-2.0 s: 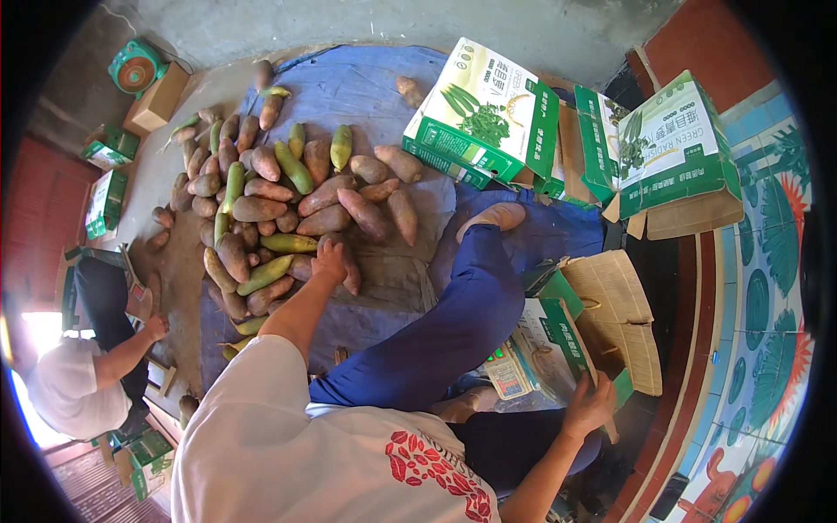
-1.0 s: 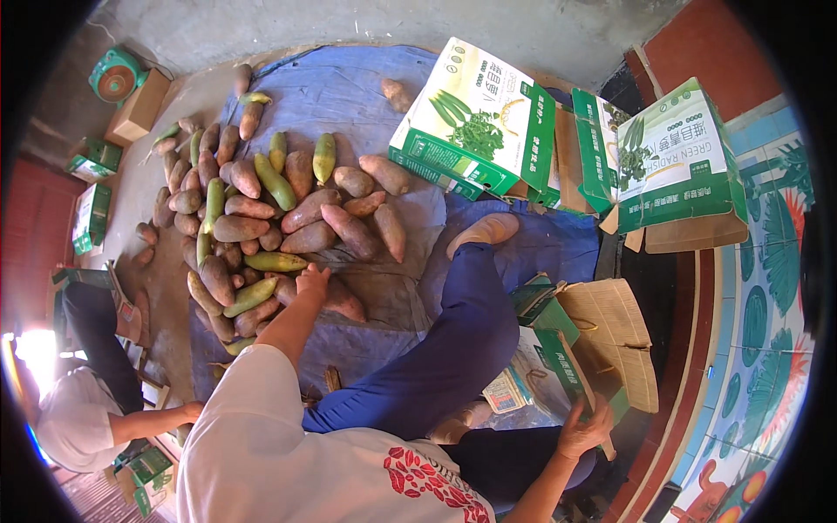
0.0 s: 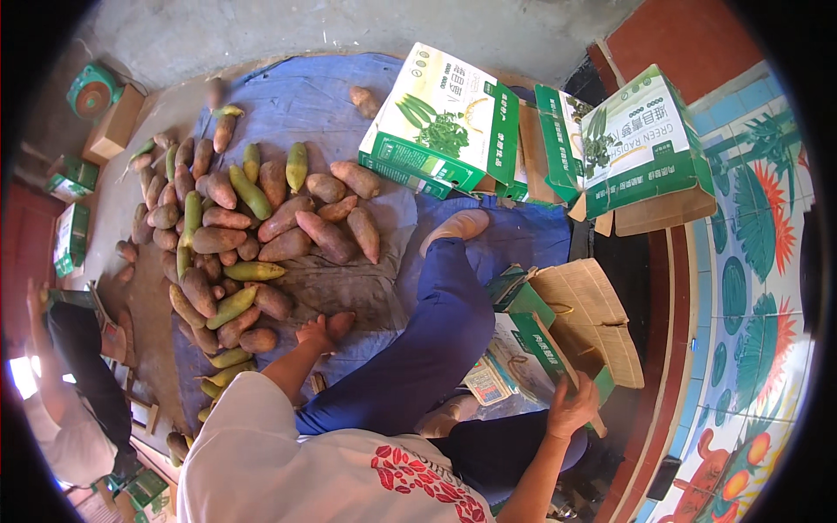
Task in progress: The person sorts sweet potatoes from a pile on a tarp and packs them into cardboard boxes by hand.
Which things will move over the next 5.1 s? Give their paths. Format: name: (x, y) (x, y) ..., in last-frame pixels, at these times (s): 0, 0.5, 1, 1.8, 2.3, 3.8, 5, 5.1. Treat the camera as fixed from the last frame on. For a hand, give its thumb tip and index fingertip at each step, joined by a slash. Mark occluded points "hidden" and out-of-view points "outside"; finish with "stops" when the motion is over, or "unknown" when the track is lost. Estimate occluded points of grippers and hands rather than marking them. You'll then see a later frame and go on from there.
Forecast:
large reddish sweet potato: (336, 328) (337, 286) (442, 249) (573, 327) (568, 333) hidden hidden hidden
left hand: (333, 355)/(319, 318) (346, 292)/(319, 265) (451, 243)/(431, 214) (595, 329)/(574, 293) (598, 338)/(583, 311) (265, 400)/(262, 397) (408, 190)/(417, 178) (402, 188)/(411, 176)
right hand: (567, 379)/(580, 374) (566, 386)/(579, 375) (574, 392)/(569, 390) (572, 395)/(570, 395) (574, 395)/(574, 389) (571, 390)/(594, 374) (318, 478)/(328, 476) (312, 475)/(321, 474)

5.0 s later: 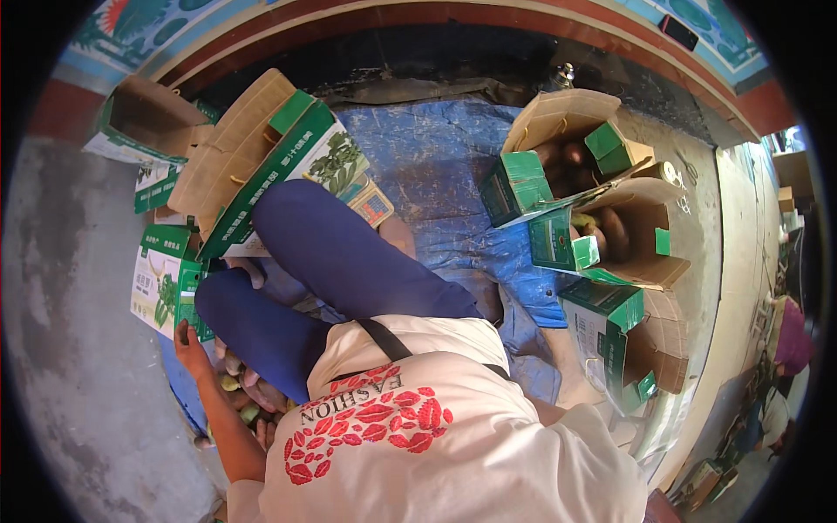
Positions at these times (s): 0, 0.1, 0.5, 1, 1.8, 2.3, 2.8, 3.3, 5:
left hand: (188, 328)/(183, 321) (189, 331)/(185, 324) (188, 350)/(183, 345) (153, 300)/(148, 290) (220, 220)/(207, 226) (218, 219)/(210, 219) (222, 220)/(209, 216) (194, 231)/(193, 229) (168, 273)/(161, 271)
right hand: (504, 380)/(507, 367) (500, 386)/(503, 373) (494, 386)/(496, 375) (494, 355)/(494, 348) (356, 79)/(382, 52) (270, 165)/(277, 145) (394, 180)/(392, 169) (498, 358)/(501, 345) (495, 294)/(503, 275)

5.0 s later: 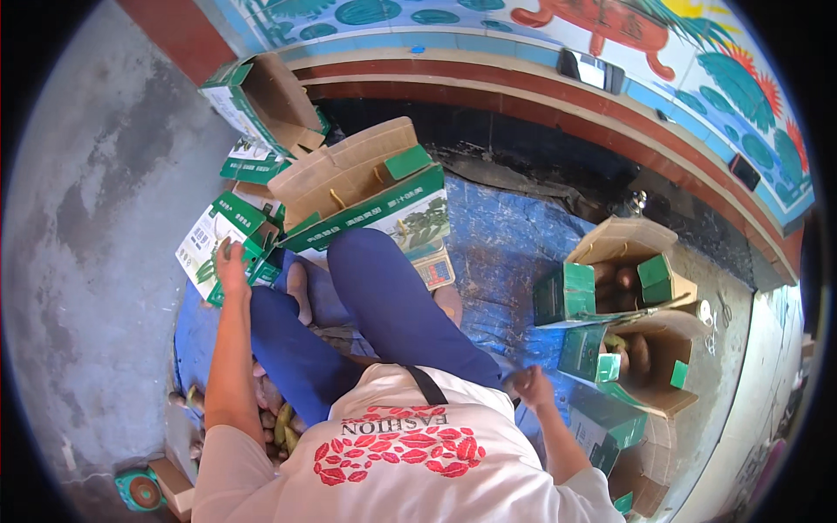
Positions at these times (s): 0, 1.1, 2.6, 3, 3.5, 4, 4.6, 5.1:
brown sweet potato: (518, 383) (380, 199) (377, 186) stops
open green cardboard box: (608, 278) (608, 278) (610, 285) (614, 285) (611, 287) (618, 289) (639, 287) (651, 285)
left hand: (236, 244)/(229, 238) (268, 245)/(259, 234) (275, 237)/(278, 232) (268, 235)/(272, 231) (265, 238)/(269, 236) (265, 239)/(269, 237) (259, 244)/(263, 241) (260, 236)/(267, 237)
right hand: (515, 385)/(528, 370) (378, 203)/(377, 193) (534, 334)/(541, 325) (526, 317)/(535, 302) (528, 318)/(528, 311) (542, 318)/(544, 314) (584, 312)/(583, 311) (569, 336)/(569, 328)

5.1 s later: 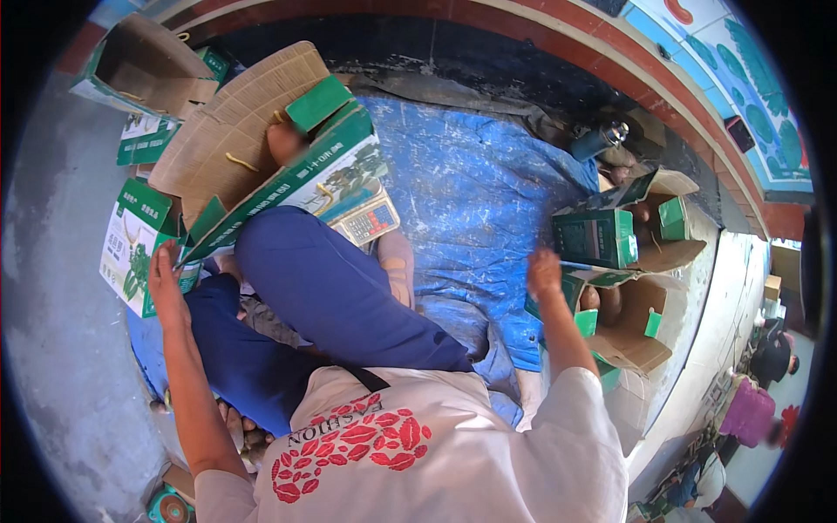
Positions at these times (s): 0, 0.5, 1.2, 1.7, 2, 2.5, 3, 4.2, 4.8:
open green cardboard box: (612, 314) (605, 310) (632, 327) stops
left hand: (160, 248)/(169, 241) (156, 244)/(166, 237) (159, 242)/(166, 234) (158, 241)/(167, 232) (156, 242)/(164, 232) (158, 225)/(168, 218) (162, 243)/(171, 234) (187, 268)/(185, 254) (209, 270)/(187, 248)
right hand: (533, 270)/(532, 260) (530, 308)/(525, 299) (529, 346)/(530, 339) (557, 366)/(559, 360) (560, 364)/(567, 356) (561, 351)/(562, 345) (561, 352)/(564, 343) (333, 144)/(328, 126) (285, 90)/(279, 68)

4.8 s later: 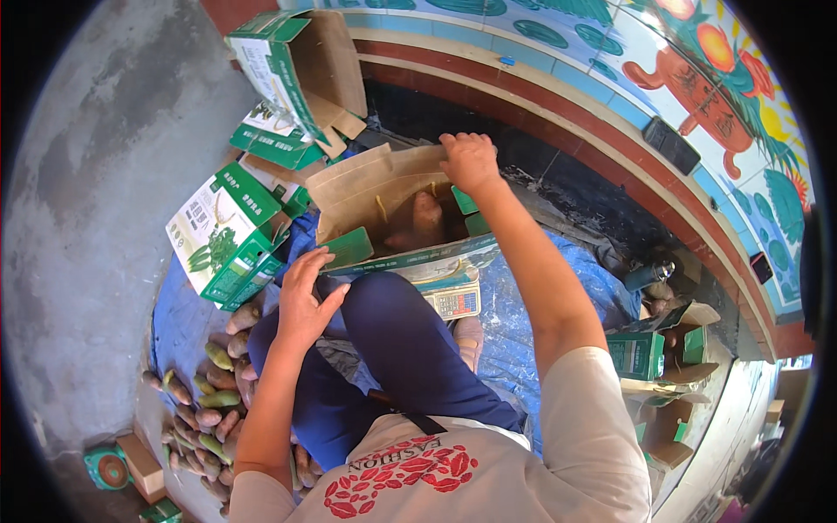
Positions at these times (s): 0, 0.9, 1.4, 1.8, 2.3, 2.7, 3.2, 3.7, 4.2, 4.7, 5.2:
open green cardboard box with yellow handles: (399, 220) (454, 238) (577, 368) (574, 390) (579, 392) (574, 390) (578, 395) (575, 394) (584, 397) (601, 355) (497, 211)
left hand: (342, 288)/(329, 258) (420, 279)/(416, 276) (539, 363)/(537, 364) (501, 314)/(509, 301) (312, 263)/(311, 254) (261, 259)/(268, 249) (279, 258)/(283, 245) (494, 332)/(505, 313) (548, 378)/(546, 377) (559, 350)/(553, 351) (443, 228)/(436, 230)
right hand: (446, 167)/(447, 145) (554, 231)/(562, 236) (640, 384)/(641, 391) (631, 386)/(637, 389) (613, 347)/(619, 345) (587, 380)/(590, 379) (633, 359)/(646, 346) (617, 388)/(632, 375) (618, 410)/(625, 406) (642, 355)/(649, 353) (540, 185)/(545, 176)

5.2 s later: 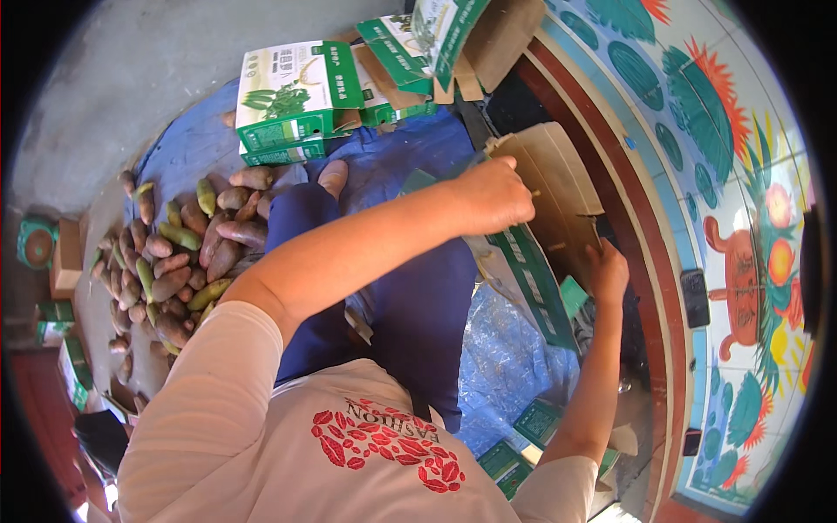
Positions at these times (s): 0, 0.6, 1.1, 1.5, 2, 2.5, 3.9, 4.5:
open green cardboard box with yellow handles: (536, 242) (460, 187) (445, 195) (440, 191) (452, 193) (453, 194) (465, 204) (470, 203)
left hand: (511, 221)/(505, 220) (423, 183)/(417, 172) (435, 141)/(415, 145) (422, 124)/(409, 133) (433, 112)/(420, 114) (418, 105)/(410, 105) (443, 149)/(412, 119) (460, 143)/(434, 129)
right hand: (591, 247)/(598, 244) (528, 180)/(533, 175) (521, 198)/(527, 197) (503, 192)/(515, 191) (496, 195)/(503, 201) (485, 203)/(495, 207) (524, 269)/(531, 262) (531, 269)/(538, 260)

